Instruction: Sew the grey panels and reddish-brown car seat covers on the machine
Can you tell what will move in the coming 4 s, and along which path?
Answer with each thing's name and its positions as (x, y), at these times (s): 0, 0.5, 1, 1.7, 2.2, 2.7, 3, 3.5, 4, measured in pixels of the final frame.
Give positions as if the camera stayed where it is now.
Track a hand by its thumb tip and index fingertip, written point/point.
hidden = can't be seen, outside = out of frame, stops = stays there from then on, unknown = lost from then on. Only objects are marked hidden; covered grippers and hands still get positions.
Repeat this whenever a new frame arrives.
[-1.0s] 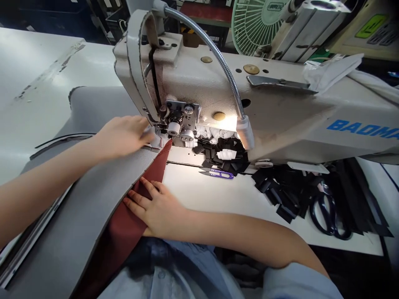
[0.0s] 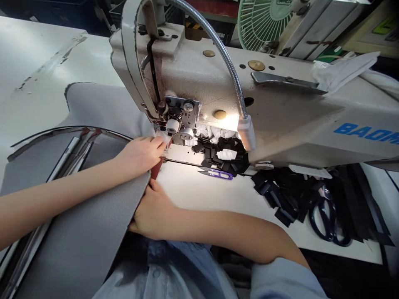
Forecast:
grey and reddish-brown car seat cover: (84, 212) (86, 209) (89, 204) (88, 199) (92, 199) (96, 199) (93, 196) (94, 205) (95, 205)
right hand: (122, 225)/(128, 210) (126, 220)/(130, 212) (130, 216)/(136, 210) (136, 209)/(145, 203) (143, 214)/(144, 198) (146, 201)/(147, 196) (148, 204)/(146, 191) (147, 199)/(148, 198) (148, 195)/(149, 195)

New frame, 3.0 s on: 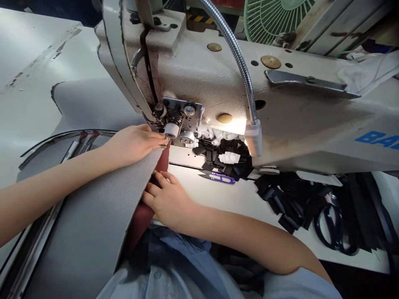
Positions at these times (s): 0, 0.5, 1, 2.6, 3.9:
grey and reddish-brown car seat cover: (87, 203) (89, 212) (90, 212) (96, 215) (98, 211)
left hand: (158, 144)/(167, 144) (159, 146)/(168, 143) (161, 144)/(166, 144) (159, 146)/(169, 144) (156, 159)/(165, 150)
right hand: (146, 210)/(144, 196) (145, 204)/(146, 202) (147, 199)/(148, 199) unknown

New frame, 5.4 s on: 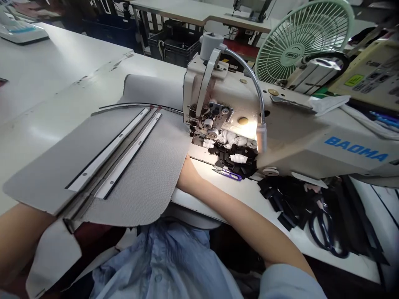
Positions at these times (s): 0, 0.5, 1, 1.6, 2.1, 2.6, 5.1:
grey and reddish-brown car seat cover: (112, 166) (120, 169) (128, 173) (139, 165) (147, 154) (151, 151) (146, 145)

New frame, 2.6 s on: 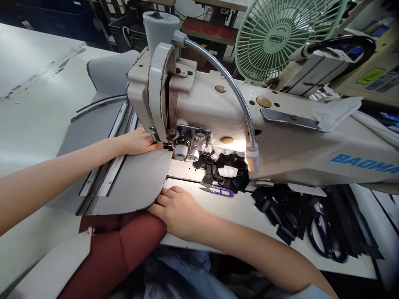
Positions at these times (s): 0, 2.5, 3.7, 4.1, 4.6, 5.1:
grey and reddish-brown car seat cover: (115, 183) (108, 176) (154, 186) (157, 185) (137, 203) (137, 204)
left hand: (162, 140)/(163, 140) (113, 238)/(128, 210) (130, 181)/(147, 176) (137, 189)/(154, 170) (135, 171)/(150, 168) (160, 151)/(161, 149)
right hand: (156, 217)/(150, 211) (169, 163)/(167, 164) (170, 159)/(167, 162) (169, 158)/(163, 158) (163, 164)/(164, 165) (171, 175)/(163, 164)

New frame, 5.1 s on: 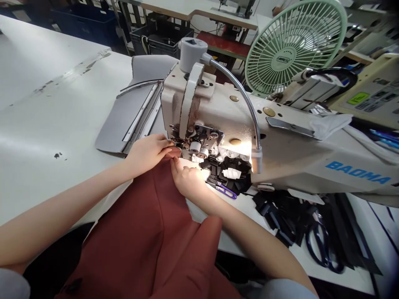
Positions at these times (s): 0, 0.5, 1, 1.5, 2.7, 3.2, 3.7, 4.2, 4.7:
grey and reddish-brown car seat cover: (147, 195) (146, 194) (144, 200) (138, 203) (121, 181) (116, 145) (113, 149) (112, 146) (113, 154)
left hand: (171, 149)/(172, 148) (171, 151)/(172, 152) (173, 152)/(174, 155) (174, 153)/(174, 157) unknown
right hand: (179, 173)/(172, 162) (180, 169)/(176, 157) (180, 170)/(176, 158) (175, 171)/(172, 166) (173, 174)/(170, 163) (168, 178)/(167, 166) (163, 182)/(158, 171) (165, 189)/(156, 179) (162, 186)/(155, 178)

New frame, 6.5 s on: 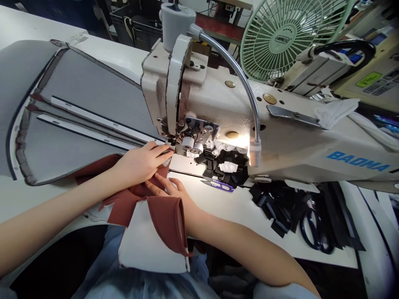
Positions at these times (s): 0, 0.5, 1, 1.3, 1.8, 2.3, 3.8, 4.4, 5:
grey and reddish-brown car seat cover: (103, 145) (106, 146) (105, 144) (104, 149) (106, 143) (105, 141) (107, 138) (108, 134) (102, 138)
left hand: (157, 161)/(172, 153) (156, 162)/(170, 153) (158, 153)/(165, 153) (159, 161)/(168, 156) (161, 154)/(167, 154) (162, 153)/(169, 151) (164, 156)/(168, 159) (168, 150)/(168, 152) (176, 198)/(172, 190)
right hand: (152, 208)/(144, 193) (156, 212)/(151, 200) (158, 201)/(150, 192) (158, 195)/(150, 187) (160, 185)/(152, 176) (162, 184)/(154, 170) (162, 177)/(156, 168) (164, 166)/(158, 163) (167, 165)/(166, 158)

